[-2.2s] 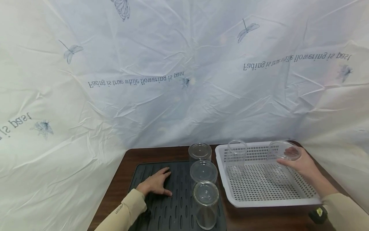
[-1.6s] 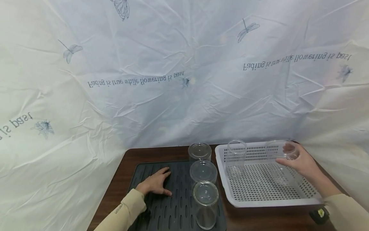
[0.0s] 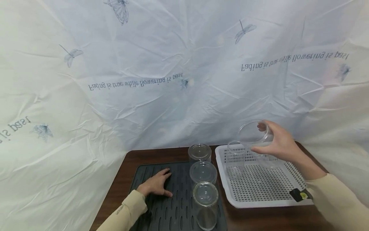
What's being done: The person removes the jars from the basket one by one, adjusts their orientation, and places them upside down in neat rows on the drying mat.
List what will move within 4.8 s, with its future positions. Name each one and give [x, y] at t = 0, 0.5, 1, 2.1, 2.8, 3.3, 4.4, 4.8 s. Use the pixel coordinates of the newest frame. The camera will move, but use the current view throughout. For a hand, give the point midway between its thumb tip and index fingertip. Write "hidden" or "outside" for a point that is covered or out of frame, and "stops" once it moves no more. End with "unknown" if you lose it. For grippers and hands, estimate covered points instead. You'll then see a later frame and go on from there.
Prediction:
wide clear plastic jar: [261, 144] [258, 142] [253, 141] [239, 140] [225, 140] [213, 141] [209, 146] [210, 146]
left hand: [173, 186] [172, 183] [173, 167] [186, 151] [194, 143] [199, 141] [205, 143] [204, 144]
right hand: [256, 137] [252, 136] [247, 135] [234, 139] [223, 141] [214, 146] [204, 150] [203, 150]

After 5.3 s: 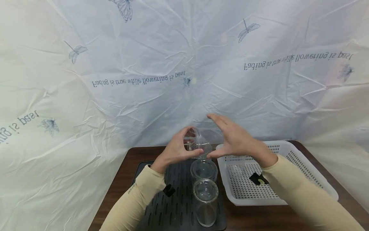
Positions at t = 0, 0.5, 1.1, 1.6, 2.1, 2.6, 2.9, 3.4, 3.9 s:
wide clear plastic jar: [211, 142] [212, 142] [213, 141] [214, 141] [214, 141] [214, 140] [212, 137] [204, 137] [197, 136]
left hand: [202, 139] [200, 139] [200, 138] [199, 138] [200, 138] [198, 136] [192, 136] [181, 143] [175, 152]
right hand: [208, 136] [223, 123] [231, 126] [229, 134] [227, 137] [228, 135] [227, 133] [220, 128] [213, 126]

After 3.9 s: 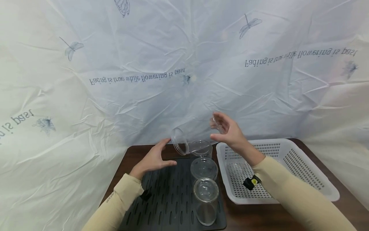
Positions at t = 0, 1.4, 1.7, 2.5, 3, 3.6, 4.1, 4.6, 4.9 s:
wide clear plastic jar: [197, 135] [184, 140] [183, 143] [179, 155] [179, 156] [178, 160] [179, 164] stops
left hand: [175, 151] [171, 170] [170, 171] [168, 178] stops
right hand: [213, 124] [191, 131] [187, 134] [179, 146] [179, 147] [178, 151] [177, 156] stops

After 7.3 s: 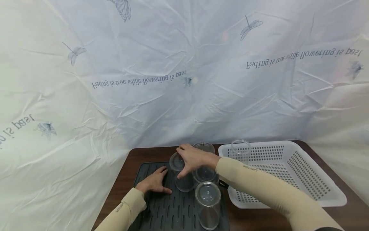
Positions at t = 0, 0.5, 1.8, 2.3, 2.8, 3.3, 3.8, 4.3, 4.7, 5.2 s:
right hand: [177, 163] [178, 158] [204, 134] [218, 130] [231, 128] [238, 130] [240, 136] [241, 140] [241, 141] [240, 146]

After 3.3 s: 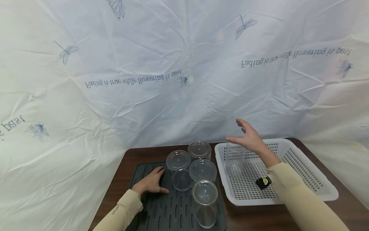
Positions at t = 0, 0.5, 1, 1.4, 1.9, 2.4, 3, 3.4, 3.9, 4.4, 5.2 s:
right hand: [234, 128] [236, 134] [237, 138] [237, 140] [236, 144] [235, 148] [236, 152] [235, 152] [235, 152] [235, 151] [236, 146]

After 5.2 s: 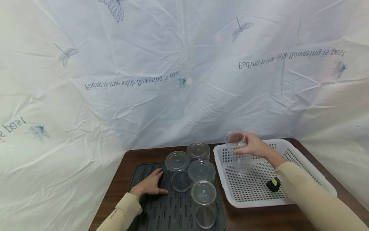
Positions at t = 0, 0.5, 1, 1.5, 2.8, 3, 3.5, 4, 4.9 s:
narrow clear plastic jar: [239, 153] [239, 149] [238, 146] [236, 144] [220, 139] [219, 139] [213, 139] [206, 140] [204, 142]
left hand: [166, 183] [166, 181] [165, 176] [163, 166] [176, 147] [179, 145] [186, 141] [191, 140] [196, 140]
right hand: [234, 146] [232, 143] [230, 141] [227, 139] [214, 143] [213, 144] [209, 142] [204, 142] [199, 143]

